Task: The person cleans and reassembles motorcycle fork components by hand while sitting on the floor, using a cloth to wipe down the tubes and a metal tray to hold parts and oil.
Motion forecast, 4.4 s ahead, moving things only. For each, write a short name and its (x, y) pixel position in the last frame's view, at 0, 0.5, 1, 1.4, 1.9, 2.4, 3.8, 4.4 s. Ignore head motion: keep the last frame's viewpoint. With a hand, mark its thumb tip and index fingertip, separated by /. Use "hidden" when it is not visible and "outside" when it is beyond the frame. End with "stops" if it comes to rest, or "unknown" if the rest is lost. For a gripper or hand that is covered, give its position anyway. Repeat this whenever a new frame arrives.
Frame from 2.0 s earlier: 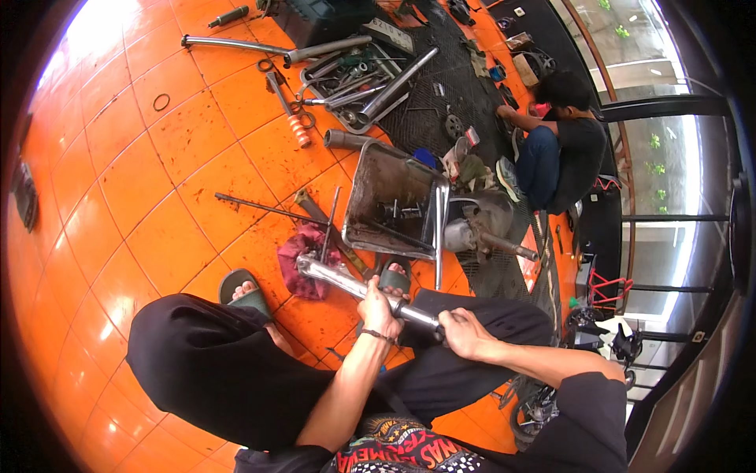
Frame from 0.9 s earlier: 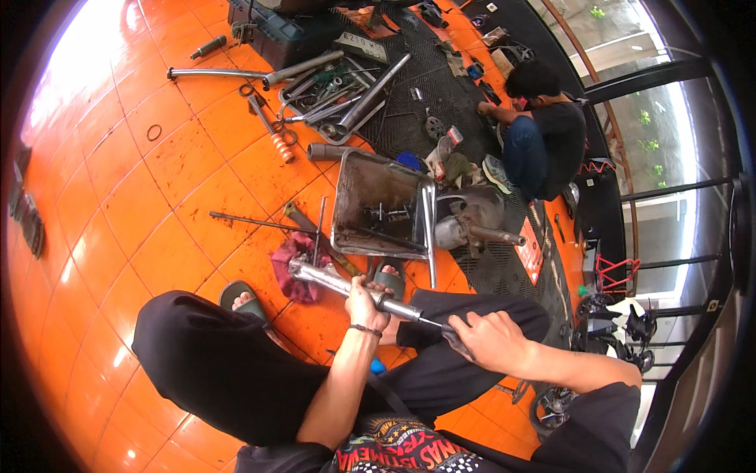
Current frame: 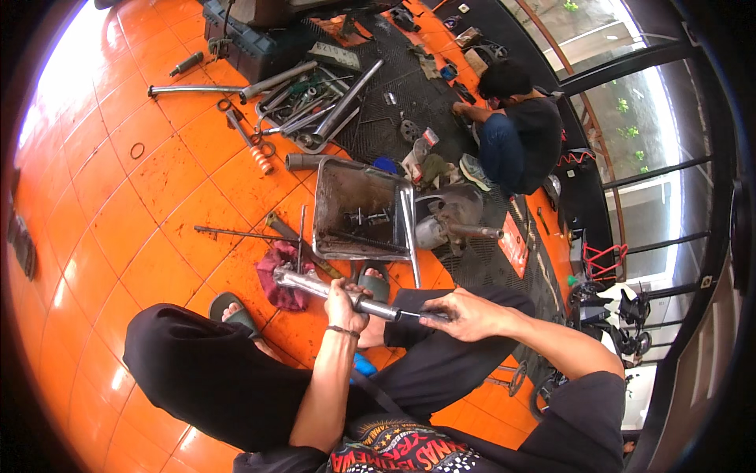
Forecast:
long thin rod tool with black handle: (419, 315) (433, 322) (415, 331) (416, 329) (429, 326) (405, 331) (430, 347) (437, 347)
right hand: (424, 324)/(425, 317) (449, 330)/(447, 323) (444, 348)/(420, 335) (421, 335)/(424, 327) (452, 337)/(452, 324) (405, 339)/(410, 334) (458, 357)/(447, 373) (460, 363)/(466, 352)

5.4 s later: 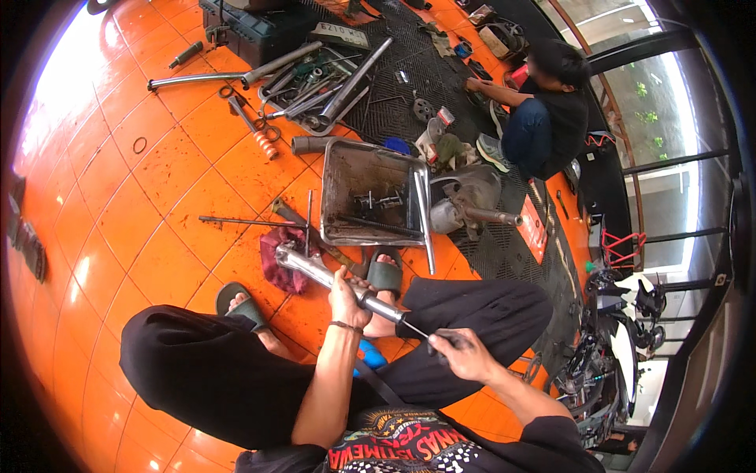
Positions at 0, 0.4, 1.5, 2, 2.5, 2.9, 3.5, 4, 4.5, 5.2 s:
long thin rod tool with black handle: (425, 335) (441, 318) (420, 340) (419, 333) (420, 330) (428, 330) (423, 320) (418, 343) (420, 317) (404, 344)
left hand: (340, 265)/(348, 278) (315, 276)/(336, 276) (322, 283)/(351, 286) (323, 282)/(352, 287) (324, 280)/(350, 286) (325, 280)/(351, 284) (324, 280)/(350, 286) (326, 281)/(353, 285) (324, 281)/(353, 286) (321, 277)/(342, 284)
right hand: (433, 337)/(434, 350) (461, 329)/(467, 312) (428, 336)/(430, 355) (422, 347)/(442, 339) (421, 343)/(434, 333) (429, 338)/(438, 343) (424, 333)/(437, 331) (421, 345)/(423, 359) (413, 322)/(430, 330) (402, 343)/(407, 361)

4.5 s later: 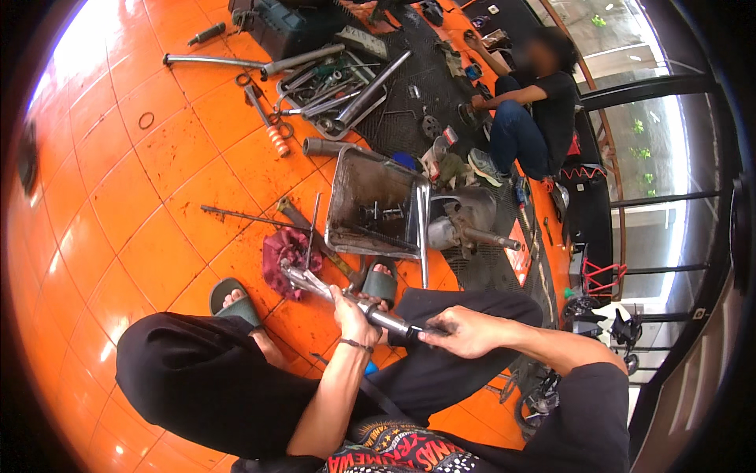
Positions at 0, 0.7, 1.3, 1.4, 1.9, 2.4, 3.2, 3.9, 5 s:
metal motorcycle fork leg: (346, 300) (341, 299) (341, 298) (338, 296) (334, 292) (331, 290) (313, 282) (251, 289) (257, 247)
long thin rod tool with black handle: (426, 331) (408, 356) (404, 348) (404, 347) (420, 347) (436, 355) (458, 342) (492, 254) (432, 242)
left hand: (328, 289)/(356, 296) (325, 285)/(345, 293) (329, 281)/(347, 291) (328, 281)/(346, 290) (318, 276)/(342, 288) (315, 273)/(337, 283) (295, 262)/(317, 271) (293, 251)/(267, 253) (278, 232)/(265, 229)
right hand: (422, 336)/(434, 343) (406, 355)/(408, 372) (397, 351)/(416, 347) (393, 349)/(417, 350) (423, 352)/(429, 361) (458, 370)/(462, 381) (496, 379)/(501, 387) (495, 324)/(487, 331) (462, 313)/(468, 316)

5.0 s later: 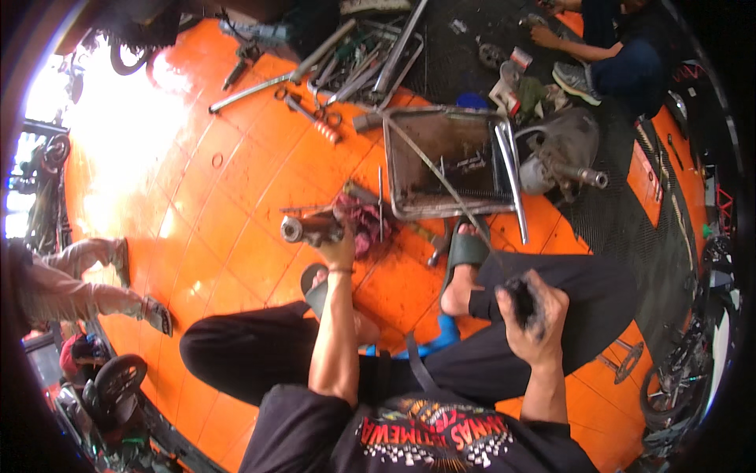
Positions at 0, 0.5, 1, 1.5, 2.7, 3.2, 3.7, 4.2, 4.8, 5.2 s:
metal motorcycle fork leg: (319, 231) (290, 249) (253, 269) (284, 228) (270, 255) (276, 251) (358, 242) (327, 255) (281, 307) (321, 299)
long thin rod tool with black handle: (455, 199) (462, 209) (452, 220) (445, 228) (446, 227) (432, 227) (444, 240) (452, 248) (454, 245) (456, 240)
left hand: (336, 213)/(323, 213) (330, 217)/(306, 217) (304, 227)/(276, 231) (312, 208)/(300, 208) (300, 226)/(291, 229) (302, 224)/(290, 228) (378, 234)/(363, 232) (367, 233)/(354, 231) (328, 250)/(312, 253) (364, 263)/(351, 261)
right hand: (500, 289)/(516, 292) (501, 288)/(520, 294) (495, 293)/(516, 299) (489, 296)/(511, 300) (493, 292)/(510, 293) (485, 297)/(506, 300) (487, 300)/(501, 292) (493, 306)/(512, 304) (496, 305)/(516, 306) (499, 296)/(519, 299)

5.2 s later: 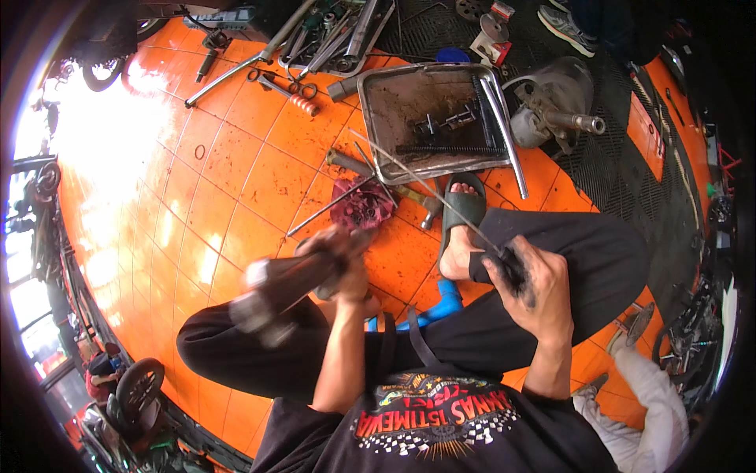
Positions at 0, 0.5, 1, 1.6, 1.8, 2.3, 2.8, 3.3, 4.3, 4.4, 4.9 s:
metal motorcycle fork leg: (301, 276) (252, 296) (301, 241) (308, 228) (267, 268) (293, 207) (328, 228) (261, 258) (297, 207) (265, 226) (305, 211)
long thin rod tool with black handle: (435, 195) (434, 198) (431, 206) (421, 213) (435, 204) (418, 202) (419, 209) (436, 201) (418, 200) (427, 199) (428, 204)
left hand: (342, 231)/(328, 231) (288, 234)/(279, 241) (346, 205)/(339, 212) (330, 199)/(330, 208) (304, 214)/(298, 221) (332, 185)/(324, 194) (349, 196)/(341, 203) (299, 201)/(292, 211) (326, 184)/(322, 188) (305, 195)/(292, 196) (338, 192)/(332, 198)
right hand: (489, 254)/(514, 257) (492, 263)/(515, 263) (489, 275)/(507, 268) (483, 278)/(503, 264) (492, 273)/(512, 268) (484, 270)/(506, 260) (480, 272)/(500, 266) (491, 269)/(514, 267) (487, 265)/(512, 263) (491, 271)/(514, 269) (490, 273)/(507, 263)

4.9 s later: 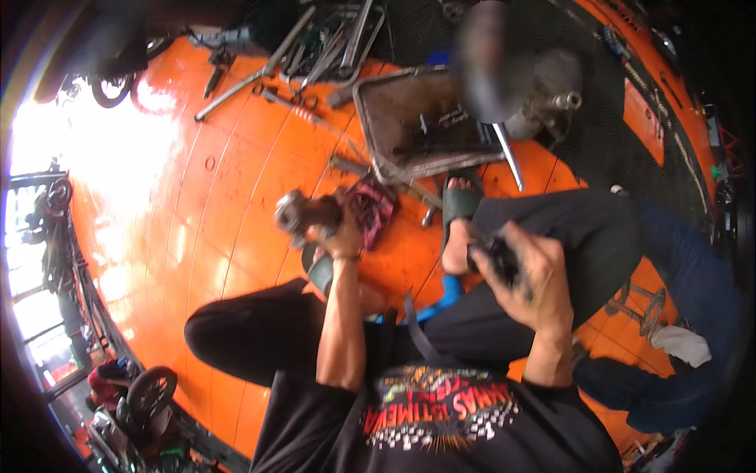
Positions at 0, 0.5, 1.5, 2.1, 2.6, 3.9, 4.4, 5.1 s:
metal motorcycle fork leg: (313, 213) (326, 227) (246, 232) (300, 212) (130, 267) (141, 250) (138, 253) (200, 210)
long thin rod tool with black handle: (416, 192) (413, 198) (428, 184) (440, 169) (399, 204) (364, 209) (376, 206) hidden
left hand: (343, 194)/(338, 200) (344, 209)/(331, 207) (280, 188)/(288, 197) (328, 192)/(326, 200) (87, 261)/(106, 257) (93, 256)/(107, 243) (89, 251)/(106, 240) (132, 189)/(153, 185)
right hand: (479, 254)/(496, 243) (475, 251)/(492, 237) (488, 248)/(506, 243) (494, 247)/(514, 244) (433, 244)/(444, 230) (358, 211)/(364, 202) (371, 212)/(372, 195) (402, 246)/(415, 232)

